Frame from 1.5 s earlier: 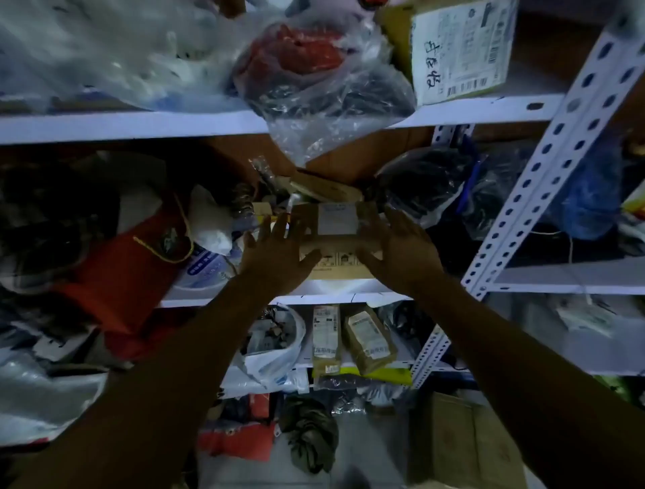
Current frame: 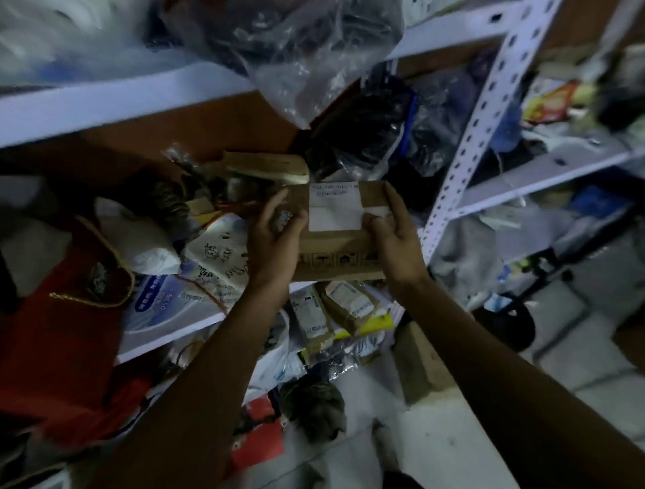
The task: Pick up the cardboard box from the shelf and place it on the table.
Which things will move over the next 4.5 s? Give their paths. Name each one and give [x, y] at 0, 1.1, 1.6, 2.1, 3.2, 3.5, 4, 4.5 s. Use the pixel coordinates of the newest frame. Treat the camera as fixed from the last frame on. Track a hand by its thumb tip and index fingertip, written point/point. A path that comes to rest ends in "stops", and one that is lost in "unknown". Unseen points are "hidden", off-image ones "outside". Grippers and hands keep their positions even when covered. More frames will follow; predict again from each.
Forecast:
small taped cardboard box with white label: [335, 230] outside hidden hidden hidden hidden hidden hidden
left hand: [304, 210]/[291, 186] outside unknown
right hand: [367, 211]/[384, 181] outside unknown

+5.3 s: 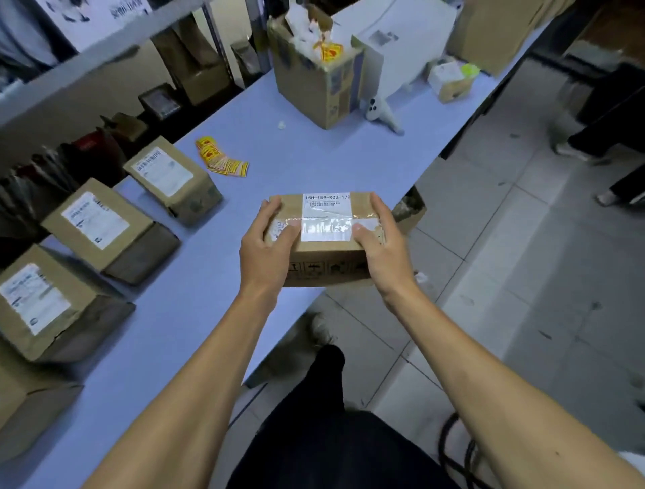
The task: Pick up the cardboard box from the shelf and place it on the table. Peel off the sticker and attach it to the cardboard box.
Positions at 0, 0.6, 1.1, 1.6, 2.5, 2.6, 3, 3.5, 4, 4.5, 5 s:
small taped cardboard box with white label: [326, 238] [270, 198] [257, 201] [256, 209] [266, 210] stops
yellow and red fragile sticker: hidden hidden hidden hidden hidden hidden hidden [214, 161] [210, 151] [238, 161] [229, 172]
left hand: [292, 222]/[281, 197] [236, 183]/[214, 170] [236, 193]/[203, 194] [250, 207]/[212, 209] [256, 182]/[229, 174] [255, 183]/[228, 175] [255, 186]/[234, 186] [254, 186]/[234, 186] [254, 182]/[232, 183] [226, 166]/[225, 164] [224, 181]/[223, 174]
right hand: [353, 225]/[369, 193] [284, 167]/[288, 143] [268, 167]/[258, 144] [269, 186]/[254, 160] [255, 152]/[239, 137] [248, 151]/[233, 139] [224, 152]/[211, 140] [230, 161]/[218, 156] [215, 142]/[208, 150] [240, 155]/[234, 153] [255, 165]/[235, 166]

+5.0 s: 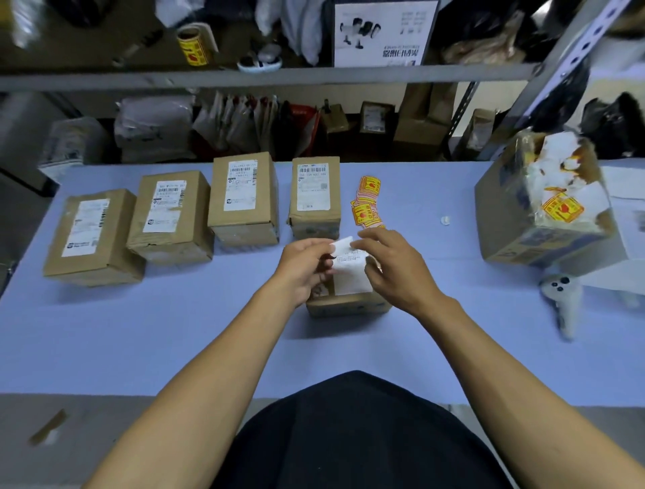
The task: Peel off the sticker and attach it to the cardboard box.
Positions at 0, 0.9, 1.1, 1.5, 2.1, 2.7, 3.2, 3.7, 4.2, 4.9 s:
yellow and red fragile sticker: [344, 248] [340, 248] [334, 250] [327, 254] [348, 250] [358, 250] [361, 263] [363, 268] [366, 273] [362, 256]
white sticker backing paper: hidden hidden hidden hidden hidden [388, 253] [431, 294] hidden hidden hidden
left hand: [333, 250]/[337, 246] [333, 245]/[335, 244] [341, 246]/[340, 247] [337, 252]/[338, 251] [346, 236]/[351, 241] [338, 246]/[345, 247] [343, 262]/[348, 262] [348, 267]/[346, 265] [341, 265]/[350, 270] [351, 257]/[352, 258]
right hand: [370, 261]/[354, 247] [357, 246]/[353, 248] [351, 250]/[349, 253] [349, 250]/[345, 257] [355, 237]/[350, 245] [411, 252]/[401, 261] [437, 303]/[441, 311] [403, 276]/[400, 258] [376, 272]/[374, 274] [384, 271]/[380, 264]

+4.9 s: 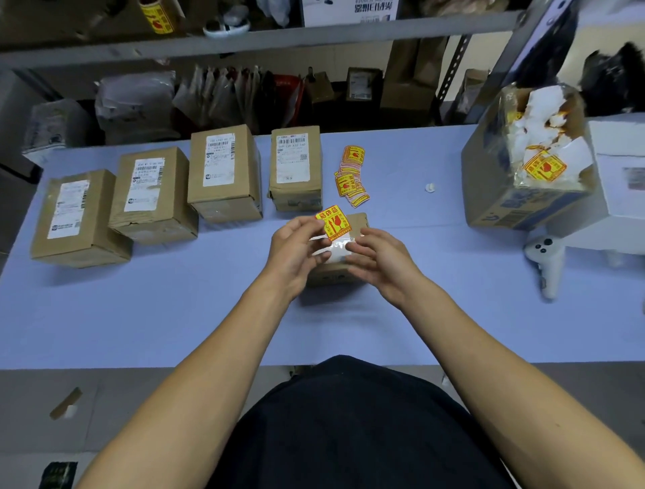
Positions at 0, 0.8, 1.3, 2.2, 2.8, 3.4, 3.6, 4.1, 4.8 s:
small taped cardboard box with white label: [335, 252] [335, 252] [335, 252] [335, 252] [329, 247] [334, 246] [329, 248] [216, 297] [15, 354]
yellow and red fragile sticker: [334, 223] [361, 249] [364, 252] [364, 251] [359, 255] [365, 252] [360, 254] [254, 296] [64, 343]
left hand: [323, 225]/[323, 225] [350, 246]/[349, 249] [350, 248]/[351, 253] [333, 252]/[323, 225] [304, 235]/[284, 229] [307, 233]/[290, 227] [300, 236]/[286, 228] [182, 289]/[180, 284] outside
right hand: [357, 238]/[355, 232] [368, 249]/[371, 251] [371, 250]/[376, 254] [351, 251]/[357, 238] [352, 228]/[352, 224] [360, 226]/[356, 223] [355, 226]/[350, 223] [236, 268]/[238, 262] [23, 321]/[34, 320]

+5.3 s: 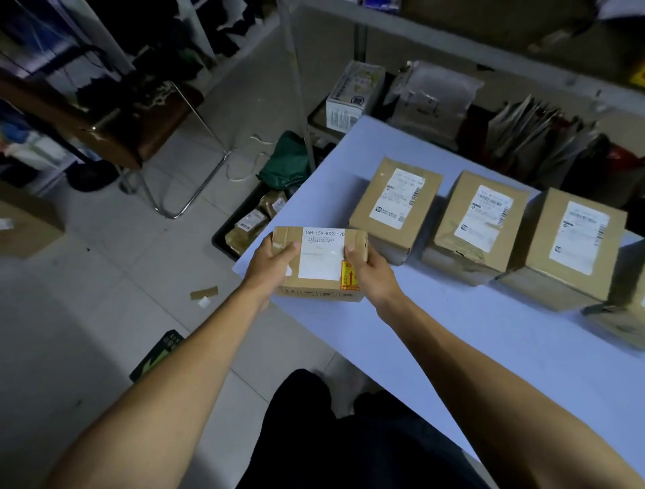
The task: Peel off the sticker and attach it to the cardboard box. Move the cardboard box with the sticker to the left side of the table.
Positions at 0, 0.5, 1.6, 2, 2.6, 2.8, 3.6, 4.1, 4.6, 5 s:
small taped cardboard box with white label: [319, 262] [290, 209] [359, 147] stops
cardboard box with long shipping label: [395, 208] [395, 208] [395, 208] [395, 208] [395, 208] [395, 208] [391, 210] [386, 206] [360, 215] [400, 294]
yellow and red fragile sticker: [349, 275] [309, 225] [374, 160] [378, 161] [377, 146] stops
left hand: [296, 242]/[294, 238] [271, 174]/[270, 178] [345, 109]/[343, 112] [353, 109]/[350, 115] [365, 148]/[378, 126] [367, 195]/[384, 175] [378, 199]/[370, 182] [368, 201]/[373, 184] [336, 207]/[350, 187] [372, 289]/[394, 264]
right hand: [348, 244]/[345, 241] [303, 191]/[314, 197] [374, 121]/[378, 134] [381, 125]/[390, 139] [394, 183]/[414, 171] [395, 215]/[415, 205] [398, 219]/[420, 217] [393, 214]/[411, 209] [358, 225]/[388, 224] [397, 323]/[433, 323]

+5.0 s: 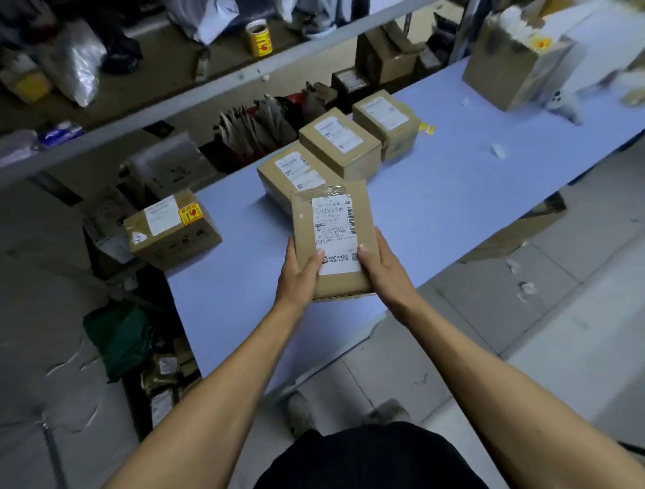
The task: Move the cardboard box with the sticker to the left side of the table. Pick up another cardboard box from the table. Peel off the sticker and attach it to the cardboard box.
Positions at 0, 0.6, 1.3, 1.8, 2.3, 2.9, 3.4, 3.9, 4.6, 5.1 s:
cardboard box with long shipping label: [334, 239] [454, 213] [444, 170] [442, 155] [442, 152] [443, 160] stops
yellow and red fragile sticker: hidden hidden hidden hidden hidden [418, 115] [420, 117] [442, 86] [472, 82] [488, 88]
left hand: [323, 251]/[310, 229] [450, 214]/[431, 198] [447, 161]/[424, 161] [449, 148]/[428, 148] [449, 138]/[422, 126] [452, 125]/[433, 116] [451, 126]/[434, 117] [447, 111]/[433, 113] [464, 85]/[467, 82] [487, 86]/[485, 81]
right hand: [357, 241]/[364, 226] [491, 209]/[486, 203] [470, 153]/[471, 152] [468, 134]/[456, 136] [468, 117]/[458, 124] [425, 113]/[422, 113] [417, 121]/[426, 115] [439, 93]/[444, 89] [475, 83]/[481, 80] [486, 76]/[489, 78]

